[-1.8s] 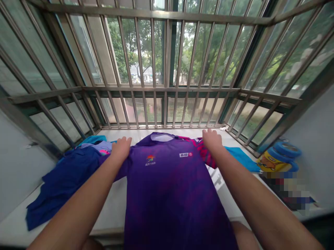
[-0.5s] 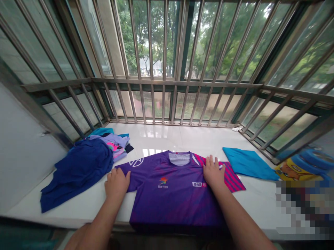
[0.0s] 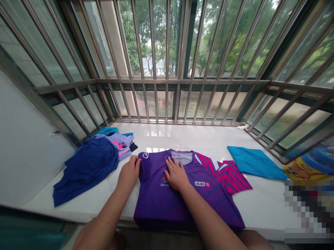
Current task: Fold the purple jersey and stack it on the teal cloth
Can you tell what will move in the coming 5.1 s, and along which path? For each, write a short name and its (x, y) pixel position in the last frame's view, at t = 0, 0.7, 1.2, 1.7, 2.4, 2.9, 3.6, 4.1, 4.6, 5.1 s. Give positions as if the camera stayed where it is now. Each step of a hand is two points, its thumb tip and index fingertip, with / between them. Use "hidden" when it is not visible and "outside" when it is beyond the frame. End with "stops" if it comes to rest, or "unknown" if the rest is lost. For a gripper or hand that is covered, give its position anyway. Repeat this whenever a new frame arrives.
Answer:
purple jersey: (184, 193) (185, 198) (182, 197) (175, 192) (171, 196) (173, 196) (173, 196) (176, 188) (172, 189) (180, 184)
left hand: (139, 161)/(139, 161) (141, 188)/(149, 183) (139, 185)/(142, 189) (141, 185)/(140, 190) (141, 181)/(140, 185) (145, 190)/(153, 181) (161, 169)/(166, 165) (178, 160)/(181, 154) (176, 159)/(179, 155) (181, 150)/(181, 142)
right hand: (164, 171)/(165, 160) (172, 171)/(166, 161) (172, 160)/(170, 159) (168, 151)/(169, 149) (148, 212)/(147, 215) (165, 206)/(165, 187) (200, 172)/(197, 170) (227, 166)/(226, 167) (199, 210)/(197, 207) (210, 182)/(209, 185)

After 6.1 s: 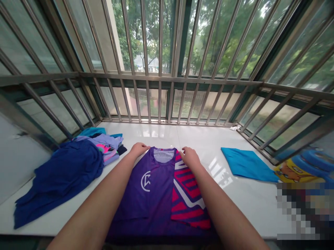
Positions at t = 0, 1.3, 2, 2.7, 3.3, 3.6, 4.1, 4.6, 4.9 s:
purple jersey: (162, 194) (156, 215) (157, 217) (162, 196) (163, 186) (164, 187) (163, 202) (165, 210) (166, 210)
left hand: (149, 148)/(147, 151) (138, 195)/(140, 196) (144, 182)/(148, 173) (153, 162)/(151, 152) (146, 148)/(146, 144) (144, 146)/(145, 147) (122, 205)/(131, 202) (146, 184)/(146, 171) (147, 176)/(147, 165)
right hand: (180, 151)/(183, 150) (180, 188)/(179, 182) (174, 183)/(176, 169) (173, 163)/(178, 153) (182, 151)/(181, 143) (185, 150)/(185, 148) (204, 203)/(192, 197) (179, 186)/(181, 171) (186, 174)/(186, 163)

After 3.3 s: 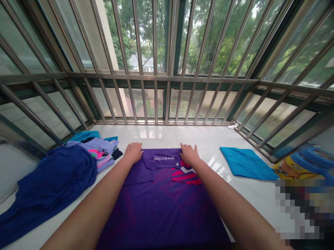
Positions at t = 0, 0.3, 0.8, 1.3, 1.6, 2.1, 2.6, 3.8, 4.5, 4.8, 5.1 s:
purple jersey: (162, 194) (162, 196) (163, 209) (164, 205) (167, 203) (166, 203) (166, 203) (167, 208) (182, 210) (166, 207) (166, 209)
left hand: (143, 151)/(143, 146) (141, 149)/(141, 150) (118, 215)/(127, 211) (144, 190)/(143, 176) (145, 181)/(144, 169) (124, 168)/(123, 170) (128, 169)/(130, 164) (104, 245)/(112, 230) (114, 241)/(121, 227) (125, 232)/(131, 219) (131, 220)/(137, 207)
right hand: (180, 153)/(180, 144) (184, 151)/(184, 150) (206, 208)/(193, 202) (179, 190)/(180, 174) (185, 177)/(185, 166) (204, 168)/(204, 167) (199, 167)/(198, 161) (229, 242)/(217, 227) (222, 195)/(224, 193) (146, 232)/(138, 221) (149, 242)/(137, 223)

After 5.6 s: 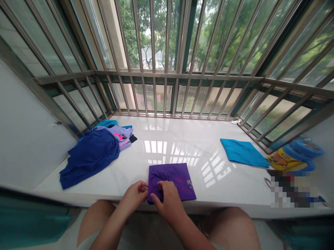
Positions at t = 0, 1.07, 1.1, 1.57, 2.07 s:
purple jersey: (171, 183) (193, 167) (197, 164) (231, 133) (242, 150)
left hand: (151, 190)/(148, 188) (155, 172)/(153, 177) stops
right hand: (155, 195)/(156, 187) (204, 147)/(203, 146) (208, 144)/(207, 143) (242, 123)/(245, 119) (261, 136)/(266, 135)

